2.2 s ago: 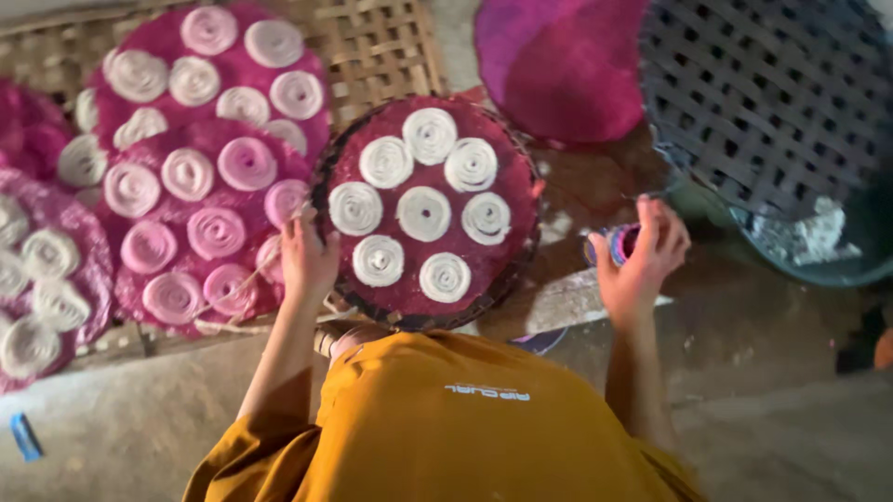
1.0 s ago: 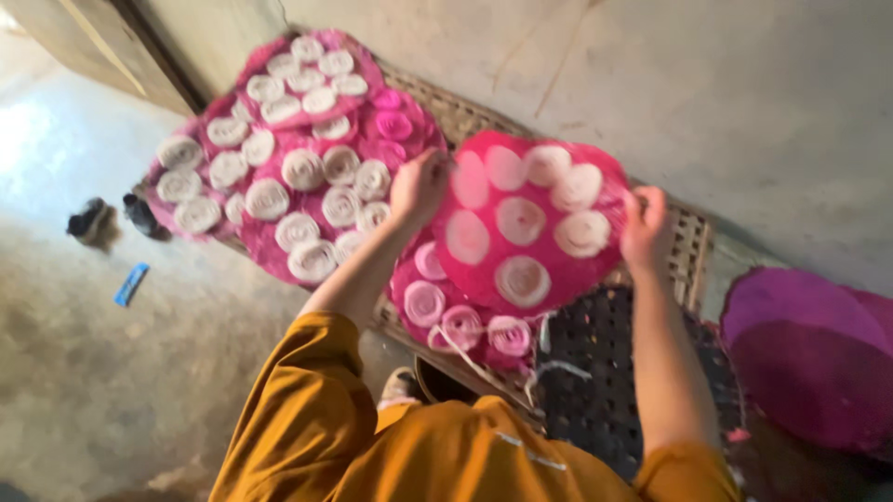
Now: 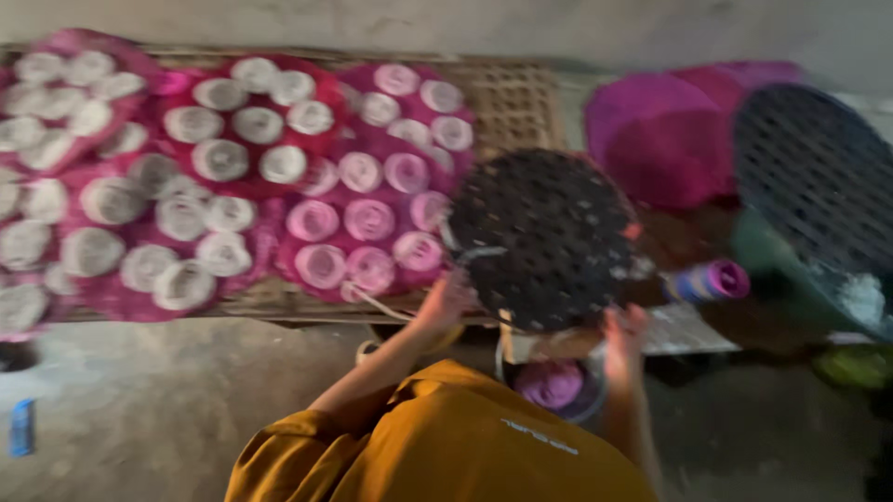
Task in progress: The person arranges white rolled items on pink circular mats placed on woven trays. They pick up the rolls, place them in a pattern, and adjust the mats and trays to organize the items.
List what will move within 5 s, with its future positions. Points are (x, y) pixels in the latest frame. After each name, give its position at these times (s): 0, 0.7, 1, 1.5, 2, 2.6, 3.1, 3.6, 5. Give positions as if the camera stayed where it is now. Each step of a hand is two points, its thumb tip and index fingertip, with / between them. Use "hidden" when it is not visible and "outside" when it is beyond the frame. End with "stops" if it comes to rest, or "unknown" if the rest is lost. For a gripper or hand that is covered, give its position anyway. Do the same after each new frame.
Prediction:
dark woven tray with white string: (541, 240) (581, 220) (740, 171) outside outside outside outside outside outside
left hand: (473, 290)/(475, 272) (476, 293)/(478, 281) (574, 285)/(564, 257) outside outside outside outside outside (742, 292)/(720, 303)
right hand: (608, 301)/(627, 292) (646, 275)/(662, 242) (781, 348)/(822, 315) outside outside outside outside outside outside

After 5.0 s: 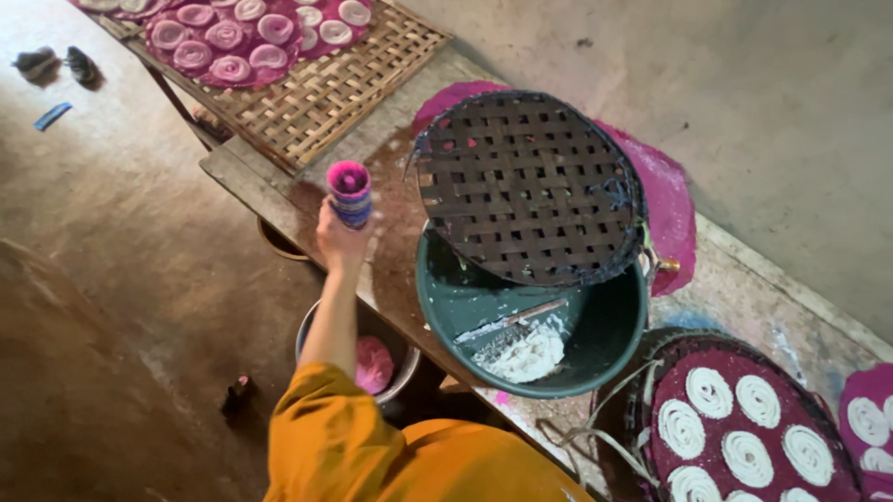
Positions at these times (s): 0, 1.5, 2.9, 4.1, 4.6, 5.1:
dark woven tray with blue rim: (527, 188) (527, 188) (527, 188) (844, 463) (731, 452) (737, 449)
pink plastic spool: (349, 179) (728, 397) outside hidden hidden hidden
grey translucent plastic spool: hidden (575, 433) (579, 405) stops
left hand: (379, 213)/(340, 194) (584, 452)/(561, 400) (464, 328)/(451, 306) (700, 418)/(706, 375) (634, 422)/(620, 384) outside
right hand: (772, 476)/(804, 466) (676, 399)/(698, 359) outside outside outside outside

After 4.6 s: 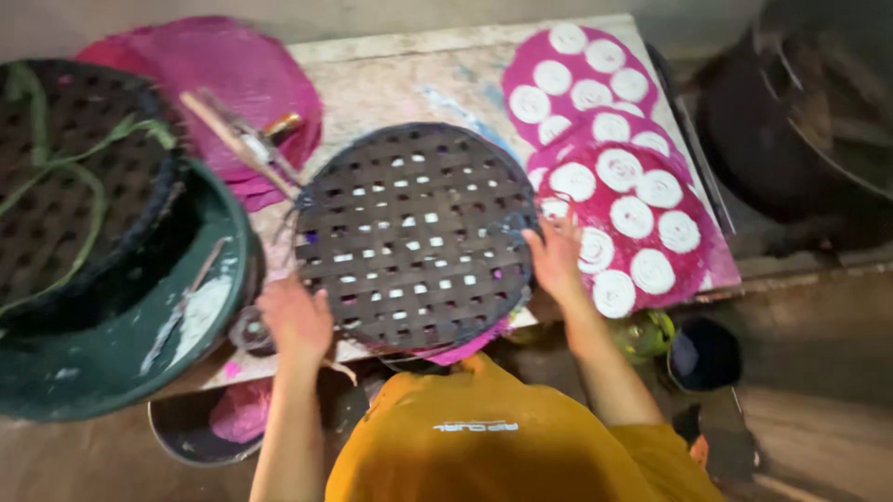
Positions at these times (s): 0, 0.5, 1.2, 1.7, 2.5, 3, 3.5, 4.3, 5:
crimson mat with nine white rolls: (628, 220) (631, 225) (616, 230) (707, 200) (428, 228) (419, 223) stops
dark woven tray with green string: (63, 181) (63, 181) (63, 181) (63, 181) (63, 181) (63, 181) (63, 181) (63, 181) (41, 186)
grey translucent plastic spool: (253, 330) (253, 330) (253, 330) (253, 330) (253, 330) (253, 330) (252, 335) (381, 274) (506, 168)
left hand: (324, 291)/(289, 274) (543, 188)/(550, 175) (544, 190)/(540, 165) (643, 118)/(629, 122) (319, 209)/(318, 208) (168, 306)/(158, 288) (133, 381)/(122, 368) (256, 327)/(252, 310) outside
right hand: (525, 233)/(536, 216) (709, 273)/(723, 274) (693, 268)/(701, 273) (830, 218)/(828, 214) (531, 189)/(533, 189) (351, 271)/(338, 242) (252, 362)/(251, 309) (374, 306)/(368, 251) (484, 190)/(514, 154)

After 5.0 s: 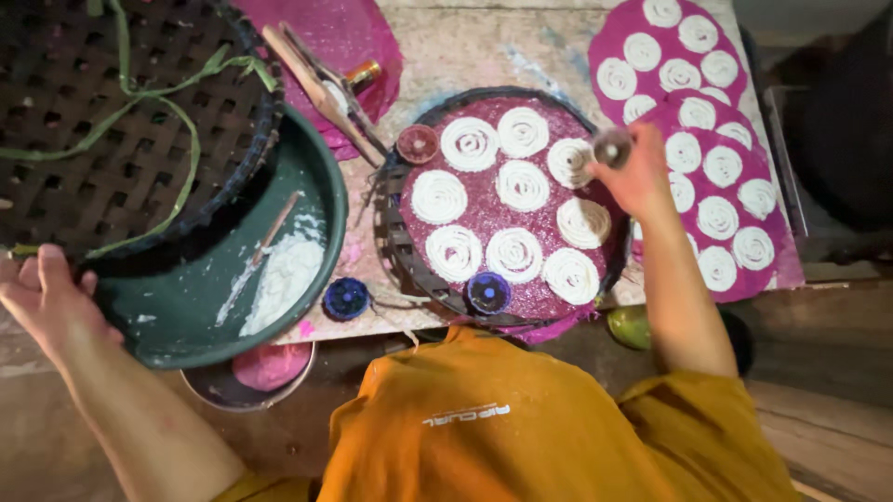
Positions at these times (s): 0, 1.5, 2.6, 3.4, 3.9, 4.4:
dark woven tray with green string: (119, 119) (178, 101) (521, 215) (501, 217) stops
pink mat with nine white rolls: (714, 216) (714, 216) (714, 216) (705, 216) (796, 209) (735, 148)
left hand: (56, 260)/(17, 258) outside (479, 235)/(454, 192) (652, 152)/(656, 131) (760, 103)/(761, 87) unknown
right hand: (587, 169)/(625, 134) (603, 184)/(623, 143) (659, 246)/(682, 225) (747, 284)/(751, 286) (892, 261)/(891, 260) outside

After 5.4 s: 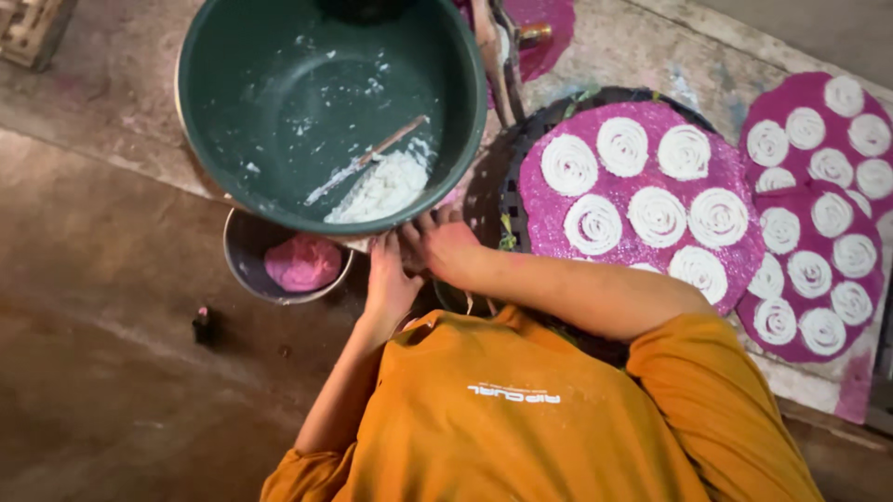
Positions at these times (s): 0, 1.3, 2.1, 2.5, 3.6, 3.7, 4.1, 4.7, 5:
dark open-weave lattice tray: outside outside outside outside outside outside (644, 191) (621, 212) (623, 226)
purple plastic spool: hidden (658, 81) (642, 94) (642, 94) (642, 94) (642, 94) hidden hidden hidden
dark purple plastic spool: hidden (397, 241) (623, 277) (702, 322) (706, 318) (706, 318) hidden hidden hidden
left hand: (423, 273)/(397, 226) (413, 262)/(381, 230) (588, 294)/(604, 220) (565, 248)/(576, 173) outside outside (527, 188)/(533, 164) (497, 201)/(494, 174) (570, 226)/(577, 193)
right hand: (422, 251)/(403, 217) (632, 97)/(675, 58) (640, 266)/(635, 248) (721, 317)/(731, 301) (771, 301)/(795, 281) (801, 285)/(823, 253) (798, 250)/(827, 225) (752, 255)/(791, 234) (801, 315)/(825, 307)

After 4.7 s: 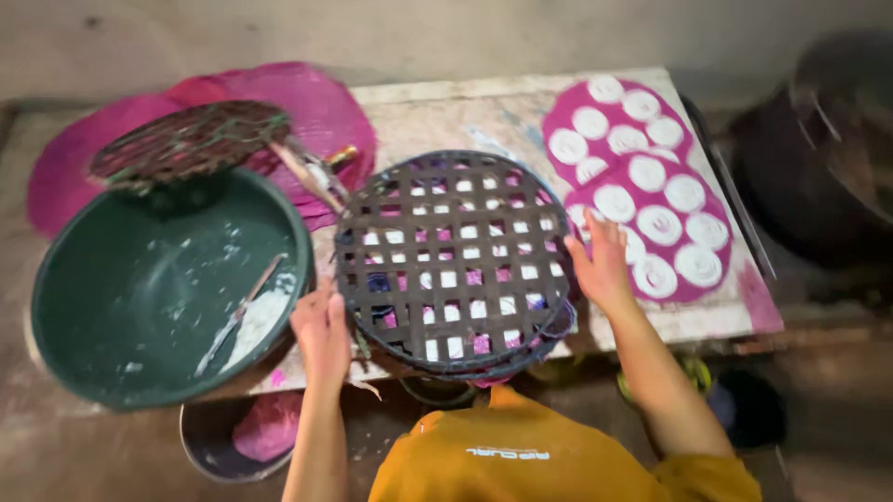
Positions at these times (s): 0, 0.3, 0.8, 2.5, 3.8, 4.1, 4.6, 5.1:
magenta mat with nine white rolls: (656, 226) (656, 226) (668, 227) (614, 171) (459, 290) (461, 267) stops
yellow-topped plastic spool stack: (315, 344) (315, 344) (315, 344) hidden (323, 330) (311, 345) (388, 317) (475, 332)
left hand: (338, 300)/(328, 280) (373, 297)/(365, 270) (627, 193)/(625, 180) unknown
right hand: (571, 241)/(586, 212) (656, 265)/(669, 250) (731, 257)/(730, 258) (687, 104)/(684, 114) (567, 214)/(562, 189) (574, 199)/(571, 176) (416, 302)/(381, 275) (469, 322)/(456, 316)

